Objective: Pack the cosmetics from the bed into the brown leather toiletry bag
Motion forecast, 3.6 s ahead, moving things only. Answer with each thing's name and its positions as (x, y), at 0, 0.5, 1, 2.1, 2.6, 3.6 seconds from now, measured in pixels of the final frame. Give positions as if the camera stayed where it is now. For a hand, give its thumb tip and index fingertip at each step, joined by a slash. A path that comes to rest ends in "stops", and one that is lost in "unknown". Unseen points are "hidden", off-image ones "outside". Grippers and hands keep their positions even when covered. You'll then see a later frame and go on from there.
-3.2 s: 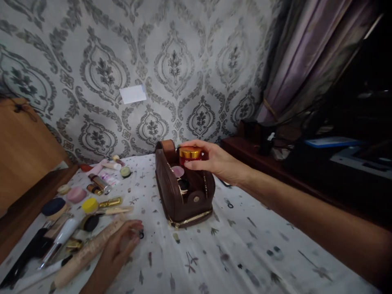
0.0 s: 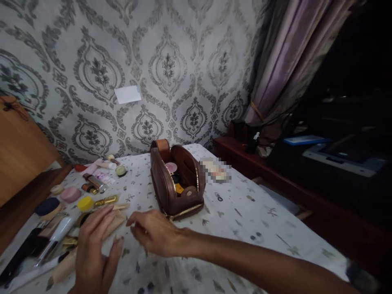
left hand: (126, 235)/(122, 211) (217, 271)/(204, 214) (210, 246)/(204, 217) unknown
right hand: (139, 224)/(130, 222) (101, 264)/(97, 263) (103, 268)/(97, 268) (180, 168)/(174, 165) (177, 189)/(167, 188) (179, 182)/(175, 183)

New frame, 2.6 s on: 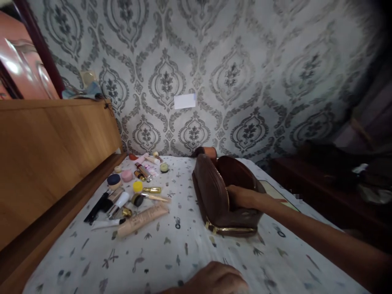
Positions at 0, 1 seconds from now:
right hand: (228, 203)/(214, 199) (232, 196)/(225, 195)

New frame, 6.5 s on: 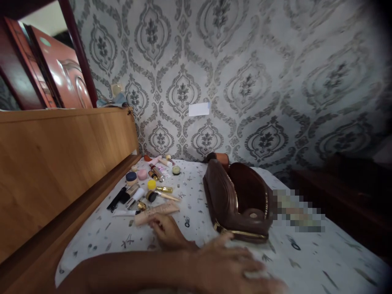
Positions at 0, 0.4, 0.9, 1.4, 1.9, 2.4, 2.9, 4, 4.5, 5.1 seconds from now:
beige jar with navy lid: (131, 178) (131, 178) (132, 175) (133, 172) (186, 203) (191, 215) (190, 214) (208, 209) (262, 177) (254, 184)
left hand: outside/(287, 290) (154, 171)/(152, 166) (150, 176)/(145, 171) (141, 172)/(139, 166) (187, 207)/(191, 193) (189, 193)/(195, 204) (187, 195)/(194, 205) unknown
right hand: (155, 224)/(147, 222) (163, 222)/(157, 220) (162, 222)/(157, 222) (161, 221)/(158, 221) (190, 196)/(181, 199) (188, 219)/(183, 209) (182, 223)/(187, 204) (196, 211)/(207, 194) (254, 175)/(258, 172) (242, 188)/(250, 177)

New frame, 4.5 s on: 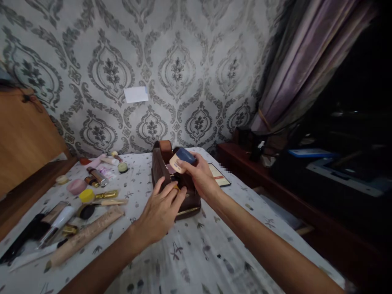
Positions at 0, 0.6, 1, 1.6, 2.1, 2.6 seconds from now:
beige jar with navy lid: (183, 160) (181, 168) (172, 165) (168, 157) hidden hidden
left hand: (177, 202)/(189, 189) (172, 211)/(189, 205) stops
right hand: (178, 158)/(184, 154) (175, 172)/(181, 160) (173, 172)/(173, 158) (172, 168)/(169, 158) (174, 168)/(170, 158) (174, 170)/(170, 161)

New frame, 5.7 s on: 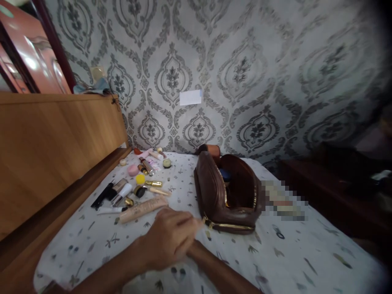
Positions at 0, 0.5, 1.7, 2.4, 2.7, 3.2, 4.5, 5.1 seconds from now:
makeup brush with cream handle: (156, 190) (156, 190) (156, 191) (165, 181) stops
left hand: (192, 232)/(202, 232) (175, 209)/(180, 206) (163, 206)/(165, 200) (167, 194)/(169, 192) (162, 183)/(160, 182) (159, 174)/(155, 178) stops

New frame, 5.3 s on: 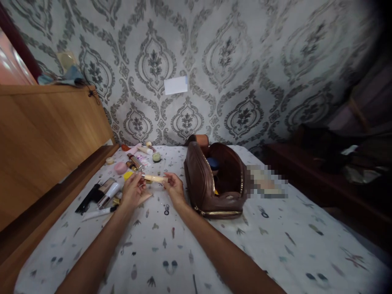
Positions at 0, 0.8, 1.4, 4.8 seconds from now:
makeup brush with cream handle: (153, 178) (167, 153) (214, 146) hidden
left hand: (144, 172)/(141, 175) (156, 154)/(152, 150) (206, 143)/(208, 137) (225, 152)/(226, 154)

